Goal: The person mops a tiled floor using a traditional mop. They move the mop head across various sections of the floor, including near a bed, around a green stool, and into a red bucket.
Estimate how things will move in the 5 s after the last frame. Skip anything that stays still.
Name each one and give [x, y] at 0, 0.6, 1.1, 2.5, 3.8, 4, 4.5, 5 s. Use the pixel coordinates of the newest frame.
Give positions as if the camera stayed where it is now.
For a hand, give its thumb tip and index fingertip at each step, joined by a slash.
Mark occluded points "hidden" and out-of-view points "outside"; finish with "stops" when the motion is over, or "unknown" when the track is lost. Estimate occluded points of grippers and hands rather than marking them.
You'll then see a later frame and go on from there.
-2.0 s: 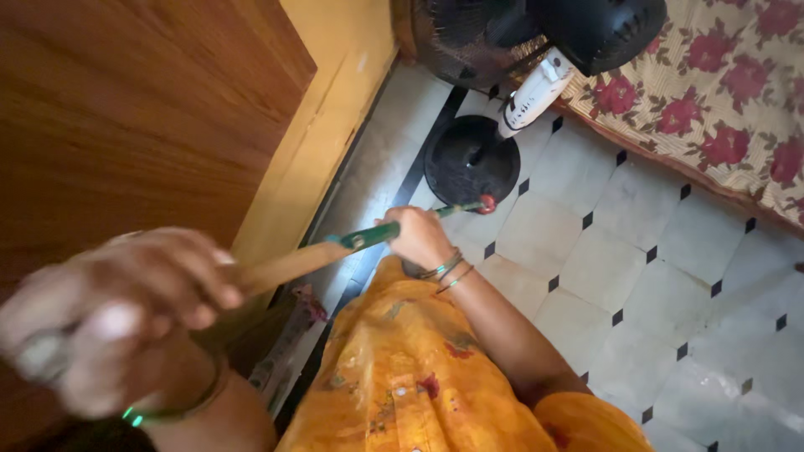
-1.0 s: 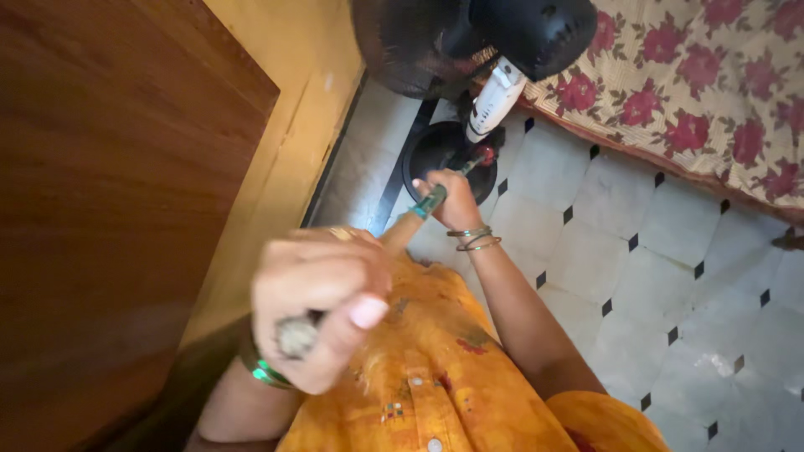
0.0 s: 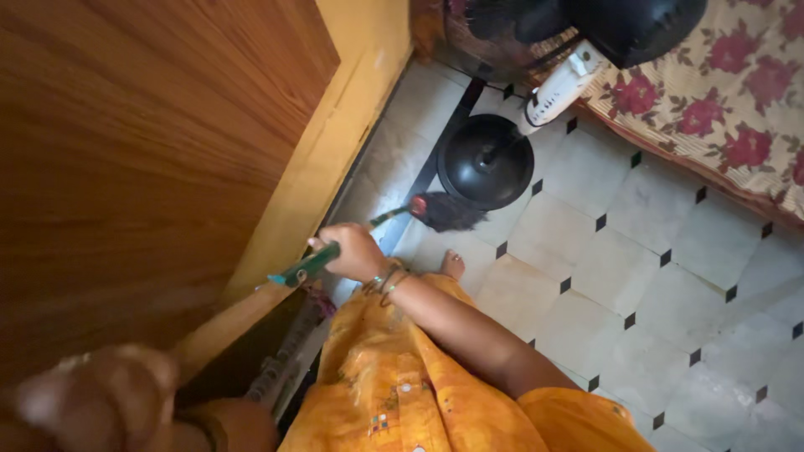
string mop with green and wooden handle: [314, 262] [339, 222] [423, 116] [292, 295] [412, 143] outside outside outside
black and white pedestal fan: [562, 85] [562, 85] [562, 85] [562, 85] [562, 85] [562, 85] [563, 83] [569, 65]
left hand: [69, 394]/[113, 407] [261, 340]/[265, 334] [443, 189]/[422, 209] [202, 427]/[159, 439] [488, 121]/[415, 152] outside outside outside
right hand: [309, 242]/[335, 253] [328, 224]/[348, 222] [402, 114]/[417, 115] [295, 286]/[311, 282] [392, 183]/[387, 153] [489, 101]/[504, 73] [599, 37]/outside [616, 5]/outside

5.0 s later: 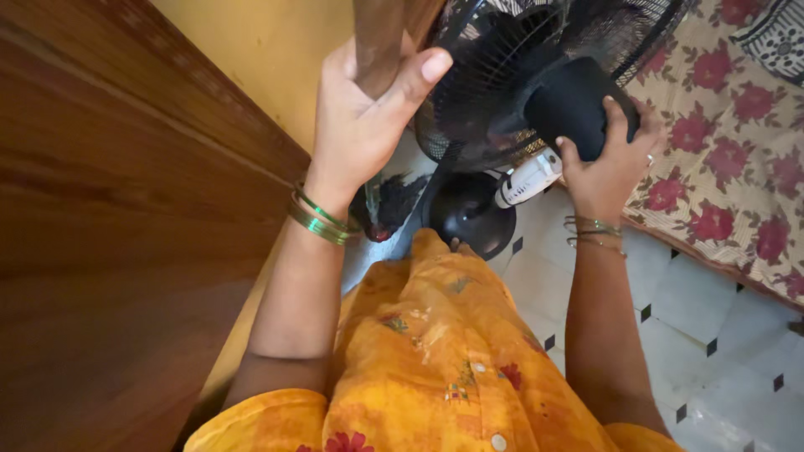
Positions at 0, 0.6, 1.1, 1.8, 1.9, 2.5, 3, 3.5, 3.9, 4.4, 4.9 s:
string mop with green and wooden handle: [372, 207] [406, 167] [437, 148] [364, 277] [380, 293] [541, 386] outside outside outside outside outside
black and white pedestal fan: [530, 177] [564, 128] [487, 184] stops
left hand: [440, 63]/[411, 80] [490, 32]/[478, 24] outside [169, 403]/[239, 341] [190, 418]/[233, 385] [513, 399]/[497, 420] outside outside outside outside outside
right hand: [565, 147]/[607, 106] [605, 71]/[664, 28] [423, 171]/[425, 117] [356, 256]/[355, 254] [379, 267]/[378, 265] [531, 352]/[531, 345] [383, 429]/[388, 428] outside outside outside outside

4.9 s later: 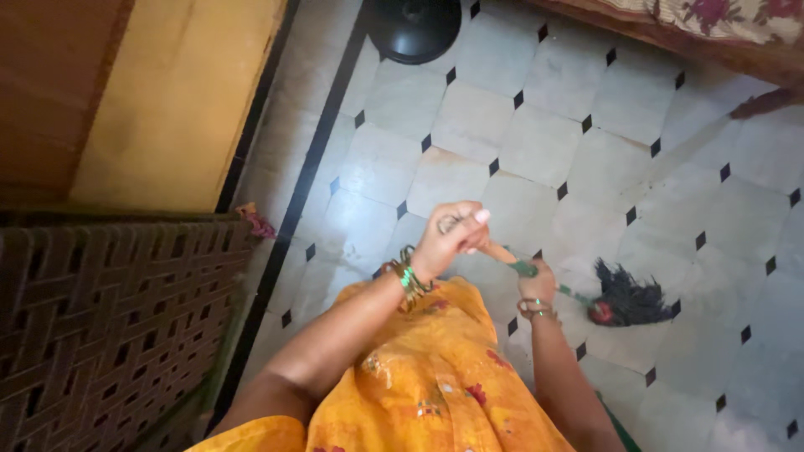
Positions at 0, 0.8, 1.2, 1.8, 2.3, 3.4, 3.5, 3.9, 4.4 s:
string mop with green and wooden handle: [524, 267] [174, 320] [132, 360] [323, 287] [574, 314] [286, 360] [250, 379] [214, 384] [374, 314]
left hand: [483, 214]/[469, 240] outside outside [20, 359]/[38, 325] [564, 291]/[558, 299] outside outside outside [134, 376]/[188, 336]
right hand: [522, 265]/[526, 262] [212, 280]/[224, 274] [194, 317]/[188, 311] [349, 270]/[354, 266] [558, 297]/[566, 293] [299, 297]/[304, 291] [261, 318]/[275, 310] [258, 351]/[252, 345] [397, 298]/[397, 292]

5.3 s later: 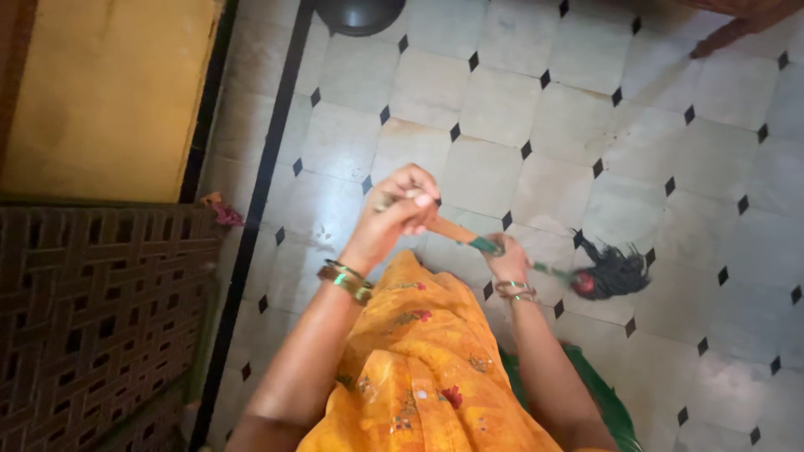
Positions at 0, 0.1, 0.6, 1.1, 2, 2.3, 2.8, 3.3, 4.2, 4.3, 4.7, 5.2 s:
string mop with green and wooden handle: [486, 246] [463, 230] [246, 241] [165, 278] [327, 141] [352, 132] [397, 115] [423, 190] [413, 246] [425, 238] [459, 311] [337, 342]
left hand: [427, 197]/[432, 196] [377, 196]/[387, 198] outside/[51, 439] outside [153, 67]/[178, 119] unknown
right hand: [484, 247]/[489, 240] [468, 227]/[466, 222] [281, 226]/[275, 223] [215, 253]/[217, 248] [436, 167]/[448, 117] [535, 259]/[588, 183] [565, 272]/[633, 206] [463, 175]/[477, 136] [416, 223]/[430, 230] [434, 225]/[441, 229] [478, 294]/[481, 297] [370, 280]/[382, 287]

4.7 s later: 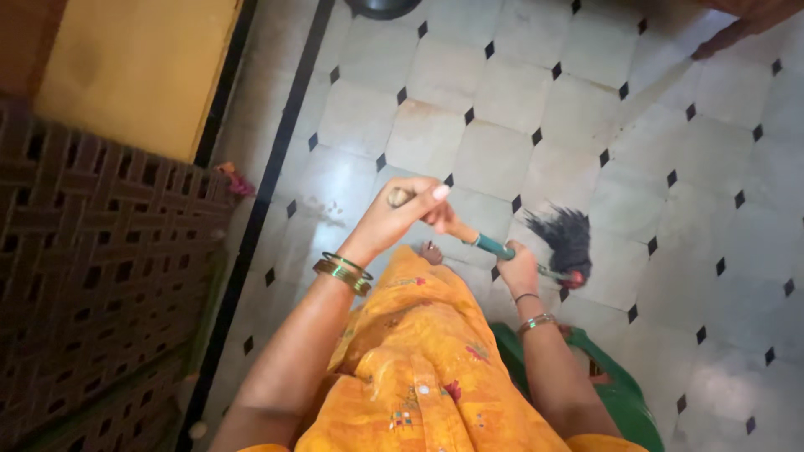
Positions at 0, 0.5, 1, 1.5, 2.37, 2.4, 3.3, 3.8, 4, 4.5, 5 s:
string mop with green and wooden handle: [495, 247] [386, 255] [227, 306] [251, 308] [682, 299] [686, 308] [577, 212] [420, 235] [375, 276] [380, 278] [568, 230]
left hand: [444, 189]/[433, 219] [246, 347]/[235, 354] outside outside [726, 251]/[733, 266] [730, 264]/[741, 278] [585, 301]/[600, 303] [488, 349]/[507, 345] [340, 447]/[330, 422] [104, 432]/[159, 380] [524, 146]/[522, 156]
right hand: [500, 252]/[503, 255] [401, 225]/[412, 234] [247, 275]/[255, 267] [287, 296]/[298, 283] [634, 301]/[643, 298] [639, 309]/[648, 305] [531, 197]/[533, 193] [375, 231]/[381, 219] [356, 261]/[356, 251] [392, 270]/[399, 260] [533, 238]/[545, 236]

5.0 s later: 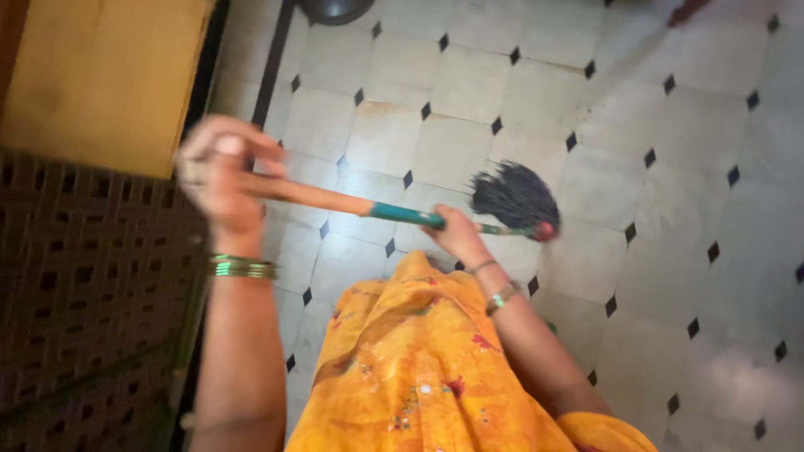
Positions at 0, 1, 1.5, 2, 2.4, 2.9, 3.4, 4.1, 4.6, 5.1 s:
string mop with green and wooden handle: [406, 215] [369, 284] [140, 406] [141, 425] [213, 370] [485, 250] [635, 312] [517, 248] [339, 287] [294, 333]
left hand: [232, 136]/[257, 145] [198, 365]/[212, 368] outside outside outside [380, 249]/[393, 251] [629, 304]/[636, 313] [475, 351]/[445, 358] outside outside/[77, 451]
right hand: [421, 226]/[434, 223] [409, 266]/[397, 247] [193, 360]/[188, 346] [193, 380]/[190, 376] [264, 342]/[266, 330] [489, 248]/[499, 244] [612, 303]/[620, 301] [510, 213]/[508, 214] [336, 258]/[335, 256] [330, 315]/[336, 306]

